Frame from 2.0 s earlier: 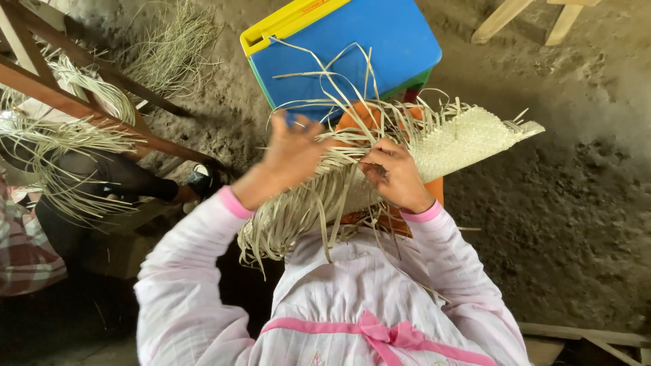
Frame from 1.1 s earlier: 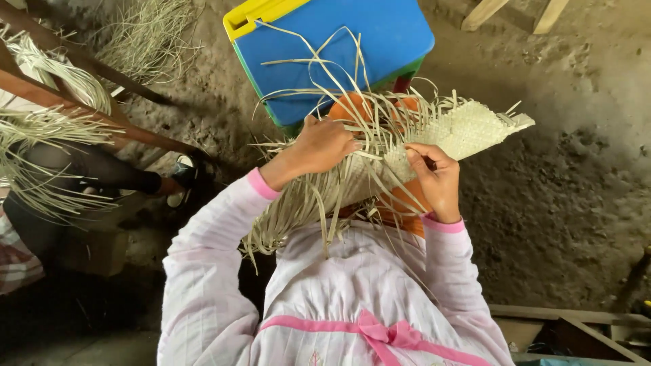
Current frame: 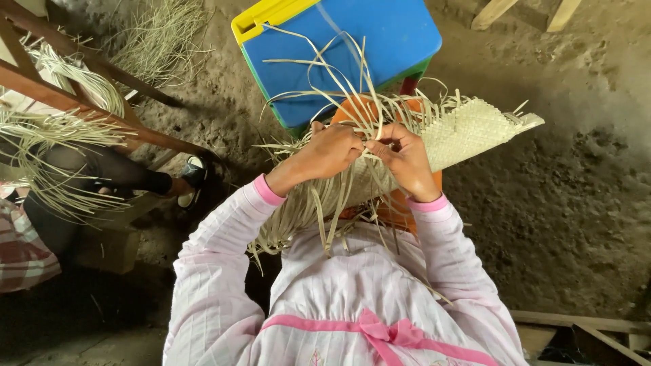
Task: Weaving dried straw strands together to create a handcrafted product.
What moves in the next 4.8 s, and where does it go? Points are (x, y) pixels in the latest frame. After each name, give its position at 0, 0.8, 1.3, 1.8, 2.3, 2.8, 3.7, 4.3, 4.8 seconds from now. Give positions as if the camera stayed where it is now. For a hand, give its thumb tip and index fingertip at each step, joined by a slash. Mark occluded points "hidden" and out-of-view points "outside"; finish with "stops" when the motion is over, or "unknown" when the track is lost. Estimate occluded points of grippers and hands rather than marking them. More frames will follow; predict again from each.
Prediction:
left hand: (358, 148)/(347, 157) (365, 152)/(361, 157) (364, 153)/(359, 159) (359, 161)/(349, 167) (358, 154)/(351, 162) (369, 156)/(355, 165) (372, 158)/(356, 170) stops
right hand: (365, 145)/(372, 141) (374, 175)/(367, 165) (366, 172)/(371, 167) (398, 134)/(394, 140) (374, 144)/(376, 141) (367, 180)/(377, 186) (373, 175)/(374, 177) (389, 161)/(386, 162) (385, 176)/(385, 172)

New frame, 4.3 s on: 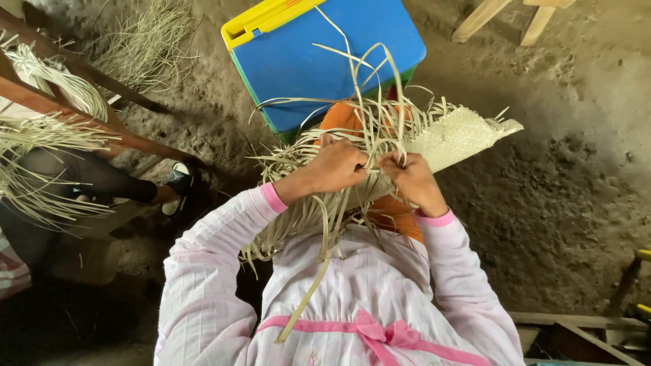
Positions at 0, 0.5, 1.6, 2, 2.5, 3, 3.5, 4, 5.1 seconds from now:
left hand: (358, 170)/(349, 176) (361, 166)/(350, 176) (371, 162)/(357, 172) (368, 167)/(356, 176) (366, 166)/(353, 174) (372, 164)/(362, 171) (376, 161)/(361, 171) (376, 162)/(362, 172) (401, 118)/(411, 117)
right hand: (380, 164)/(377, 165) (376, 178)/(377, 175) (372, 182)/(371, 183) (383, 173)/(380, 175) (379, 161)/(379, 158) (372, 187)/(377, 190) (383, 177)/(389, 174) (369, 185)/(376, 185) (436, 181)/(450, 177)

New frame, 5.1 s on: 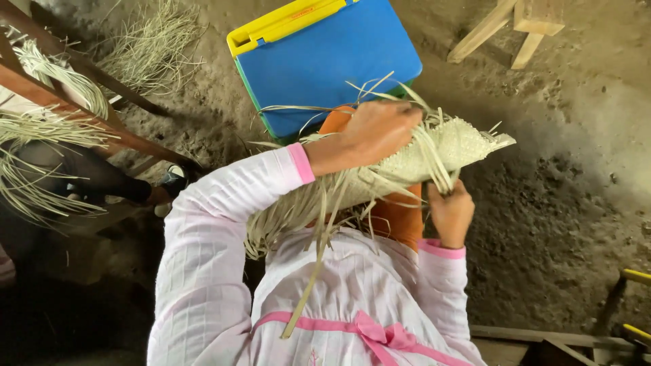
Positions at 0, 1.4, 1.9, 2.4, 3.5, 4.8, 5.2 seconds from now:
left hand: (399, 126)/(408, 125) (379, 162)/(379, 165) (373, 163)/(358, 166) (377, 156)/(366, 162) (363, 116)/(380, 103) (369, 150)/(361, 165) (403, 148)/(424, 153)
right hand: (431, 189)/(444, 187) (378, 179)/(392, 167) (371, 184)/(388, 171) (385, 169)/(384, 163) (384, 166)/(383, 168) (376, 166)/(377, 162) (371, 165)/(374, 170)

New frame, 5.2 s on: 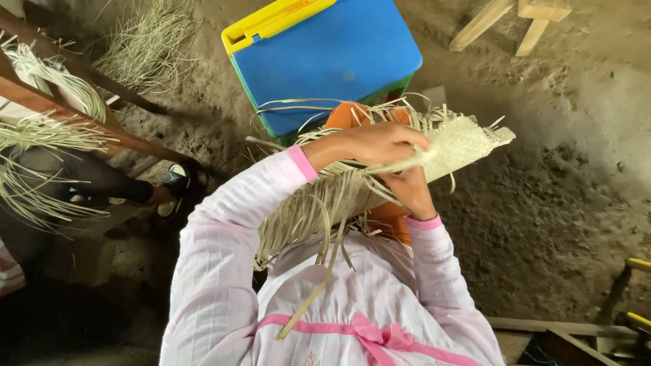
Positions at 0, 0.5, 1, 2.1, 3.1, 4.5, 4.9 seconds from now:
left hand: (406, 147)/(427, 151) (357, 153)/(356, 159) (377, 161)/(361, 167) (118, 55)/(91, 22) (410, 127)/(388, 127) (348, 156)/(341, 162) (350, 157)/(339, 162)
right hand: (373, 165)/(376, 169) (376, 173)/(374, 161) (374, 175)/(375, 165) (386, 174)/(385, 174) (369, 183)/(375, 179) (367, 162)/(364, 163) (361, 153)/(360, 157)

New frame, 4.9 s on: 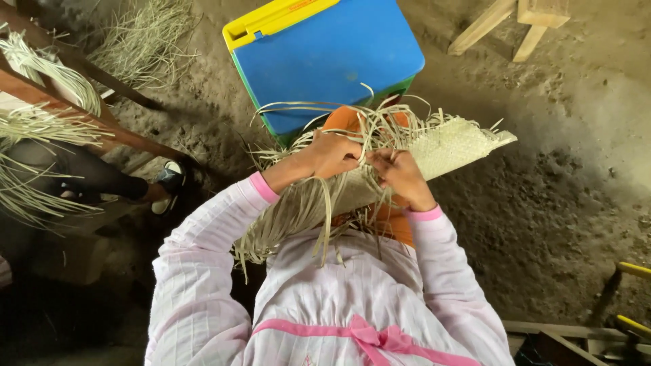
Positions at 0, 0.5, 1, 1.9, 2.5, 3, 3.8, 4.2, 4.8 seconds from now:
left hand: (354, 158)/(343, 163) (358, 162)/(350, 165) (364, 159)/(360, 165) (369, 168)/(373, 166) (371, 162)/(370, 153) (369, 173)/(375, 172) (374, 160)/(377, 147) (383, 157)/(387, 155) outside
right hand: (367, 155)/(365, 159) (358, 191)/(362, 185) (367, 187)/(368, 182) (356, 195)/(363, 194) (376, 167)/(378, 164) (358, 202)/(366, 196) (377, 165)/(381, 166) (380, 186)/(388, 187) (585, 341)/(577, 327)

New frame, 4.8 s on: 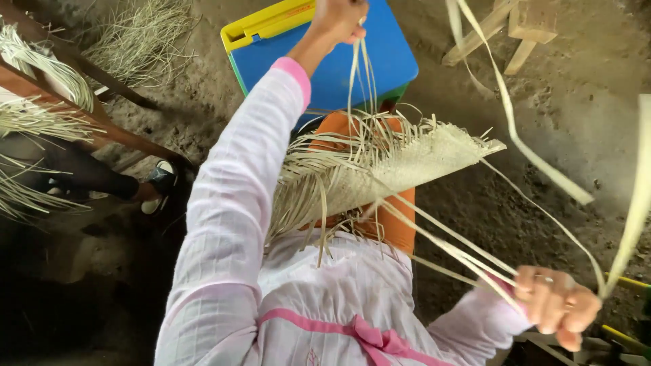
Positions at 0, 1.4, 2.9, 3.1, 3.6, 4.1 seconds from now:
left hand: (359, 3)/(360, 9) (347, 162)/(342, 162) (337, 156)/(327, 165) (339, 158)/(331, 165) (337, 155)/(329, 163) (344, 158)/(333, 166)
right hand: (568, 343)/(562, 330) (455, 285)/(461, 265) (345, 154)/(349, 151) (347, 151)/(351, 150) (350, 152)/(353, 152) (339, 176)/(336, 178)

